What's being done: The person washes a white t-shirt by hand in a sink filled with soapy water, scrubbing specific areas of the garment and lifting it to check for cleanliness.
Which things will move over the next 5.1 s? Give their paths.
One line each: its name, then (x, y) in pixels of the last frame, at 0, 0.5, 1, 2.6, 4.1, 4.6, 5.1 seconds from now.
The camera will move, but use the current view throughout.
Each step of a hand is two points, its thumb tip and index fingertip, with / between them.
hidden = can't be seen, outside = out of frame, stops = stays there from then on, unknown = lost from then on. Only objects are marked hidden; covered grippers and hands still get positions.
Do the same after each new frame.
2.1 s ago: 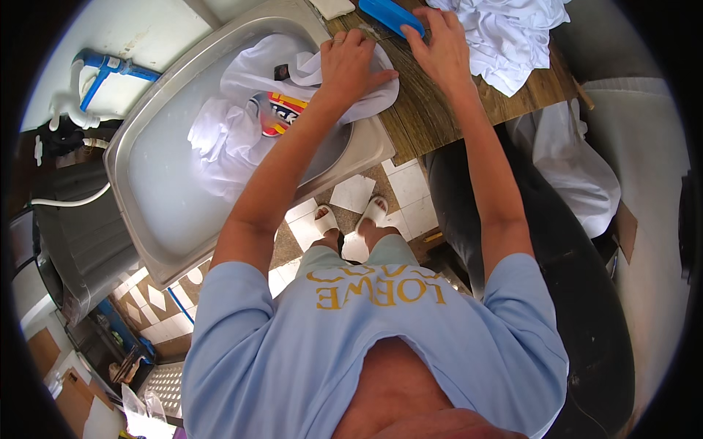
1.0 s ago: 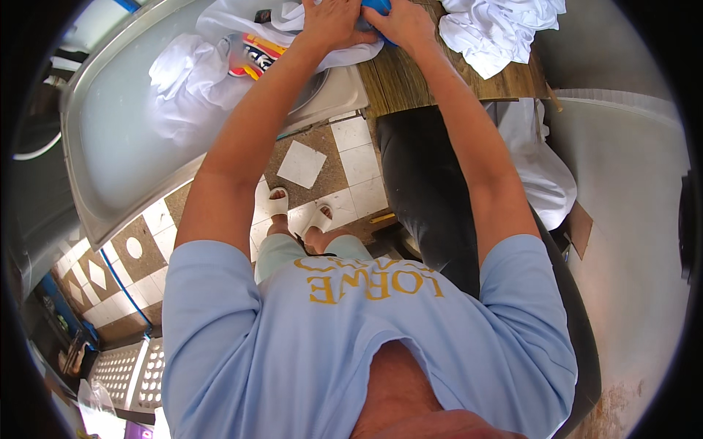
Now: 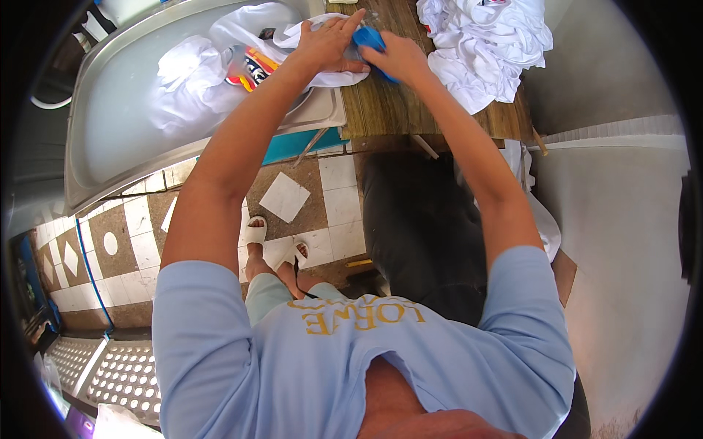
blue scrub brush: (372, 46) (375, 30) (368, 58) (365, 35) (358, 36) (371, 18) (403, 10)
right hand: (361, 52)/(379, 45) (359, 45)/(378, 39) (358, 63)/(378, 55) (354, 50)/(373, 42) (347, 54)/(361, 46) (350, 34)/(367, 27) (370, 40)/(381, 28)

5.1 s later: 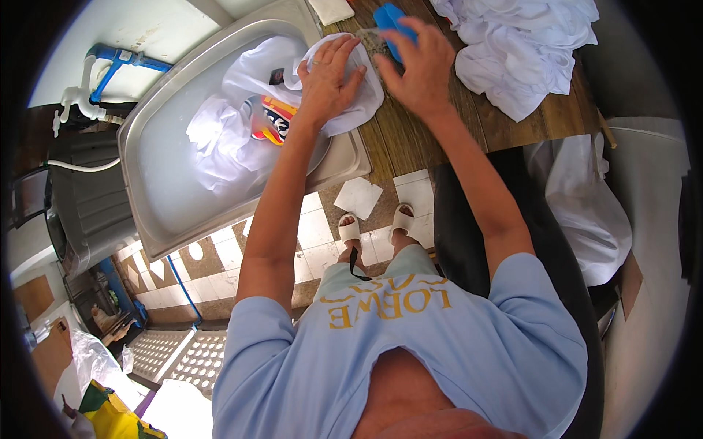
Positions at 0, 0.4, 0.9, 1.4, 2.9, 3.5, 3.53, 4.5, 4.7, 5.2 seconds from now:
white t-shirt with colorful logo: (269, 112) (292, 108) (292, 114) (292, 114) (293, 114) (291, 115) (291, 115) (292, 117) (295, 114) (269, 115)
blue scrub brush: (394, 26) (403, 39) stops
left hand: (366, 74)/(357, 42) (356, 56)/(360, 56) (362, 56)/(361, 50) (359, 59)/(357, 51) (357, 59)/(357, 52) (357, 62)/(359, 52) (357, 62)/(359, 53) (357, 60)/(361, 54) (359, 55)/(360, 50) (355, 59)/(353, 53)
right hand: (383, 58)/(390, 41) (371, 77)/(375, 69) (379, 76)/(386, 73) (377, 75)/(386, 72) (377, 74)/(385, 73) (377, 73)/(385, 71) (377, 73)/(385, 71) (379, 72)/(385, 71) (375, 72)/(379, 68) (375, 62)/(375, 53)

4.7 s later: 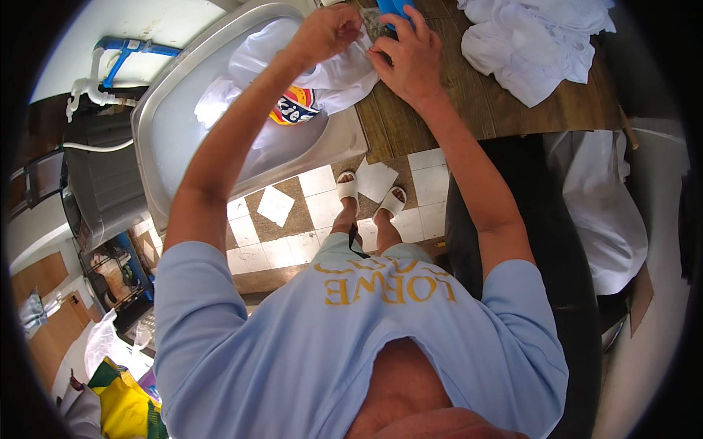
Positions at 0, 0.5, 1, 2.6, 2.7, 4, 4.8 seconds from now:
white t-shirt with colorful logo: (294, 94) (270, 96) (271, 92) (278, 72) stops
left hand: (360, 35)/(361, 30) (358, 40)/(356, 34) (351, 51)/(348, 46) (340, 55)/(329, 57) stops
right hand: (375, 52)/(380, 47) (375, 42)/(375, 33) (373, 46)/(369, 34) stops

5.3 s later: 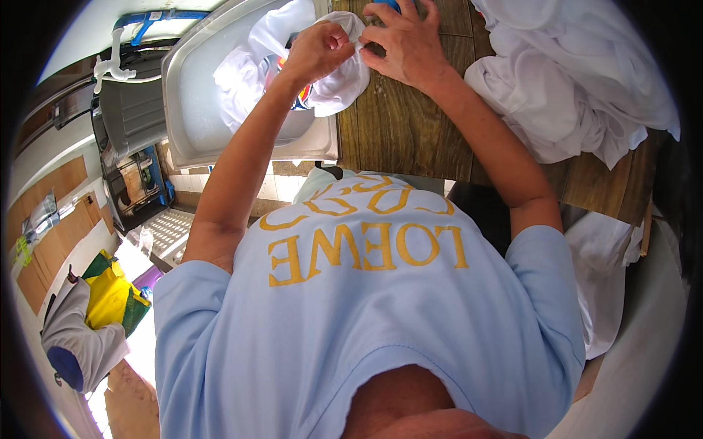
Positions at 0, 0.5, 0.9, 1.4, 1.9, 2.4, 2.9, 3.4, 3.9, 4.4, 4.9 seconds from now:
white t-shirt with colorful logo: (272, 68) (272, 67) (272, 67) (272, 68) (272, 68) (272, 68) (271, 69) (271, 68) (269, 66) (293, 79) (293, 79)
left hand: (355, 49)/(343, 47) (355, 48)/(341, 47) (354, 48)/(342, 47) (354, 48)/(342, 45) (356, 48)/(342, 45) (355, 47)/(341, 45) (354, 47)/(341, 45) (354, 45)/(341, 45) (347, 34)/(351, 31) (367, 37)/(371, 35) (370, 35)/(367, 31)
right hand: (371, 50)/(376, 42) (372, 51)/(378, 42) (371, 50)/(377, 41) (371, 50)/(377, 41) (371, 50)/(377, 41) (371, 49)/(377, 40) (370, 50)/(376, 40) (371, 49)/(377, 39) (371, 44)/(370, 35) (376, 65)/(379, 64) (380, 65)/(385, 63)

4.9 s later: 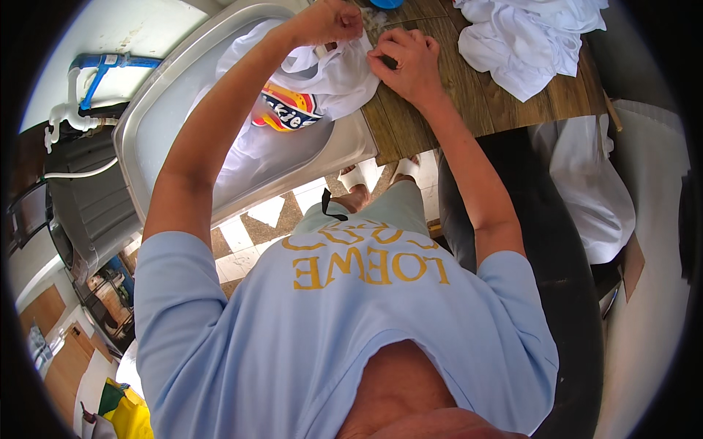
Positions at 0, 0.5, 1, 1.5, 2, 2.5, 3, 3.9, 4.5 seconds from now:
white t-shirt with colorful logo: (286, 99) (288, 99) (277, 99) (228, 119) (250, 110) (228, 119) (221, 118) (231, 120) (230, 119)
left hand: (356, 36)/(352, 33) (356, 32)/(357, 23) (269, 41)/(262, 33) (187, 117)/(187, 118) (238, 108)/(221, 94) (211, 102)/(203, 96) (173, 99)/(183, 99) (193, 71)/(224, 68) (237, 52)/(241, 69)
right hand: (374, 60)/(379, 58) (373, 59)/(377, 56) (366, 46)/(375, 38) (233, 2)/outside (260, 76)/(259, 67) (222, 63)/(216, 74) (236, 66)/(242, 63) (250, 58)/(247, 52) (253, 54)/(247, 67)

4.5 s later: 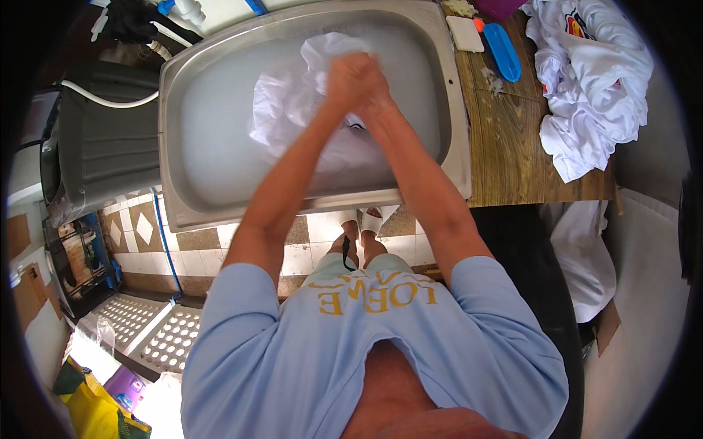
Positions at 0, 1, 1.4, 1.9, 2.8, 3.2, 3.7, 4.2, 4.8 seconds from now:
white t-shirt with colorful logo: (316, 108) (313, 101) (328, 117) (326, 113) (330, 115) (328, 112) (326, 113) (334, 102) (343, 97)
left hand: (364, 46)/(357, 64) (410, 79)/(397, 89) (351, 40)/(339, 65) (313, 43)/(310, 72) (319, 66)/(322, 67) (330, 56)/(343, 60) (323, 54)/(336, 57) (384, 60)/(392, 54) (380, 31)/(383, 32)
right hand: (365, 55)/(351, 64) (372, 50)/(360, 59) (377, 44)/(365, 60) (393, 34)/(388, 59) (386, 36)/(358, 49) (381, 44)/(366, 54) (366, 62)/(352, 59) (406, 58)/(396, 47) (406, 68)/(408, 51)

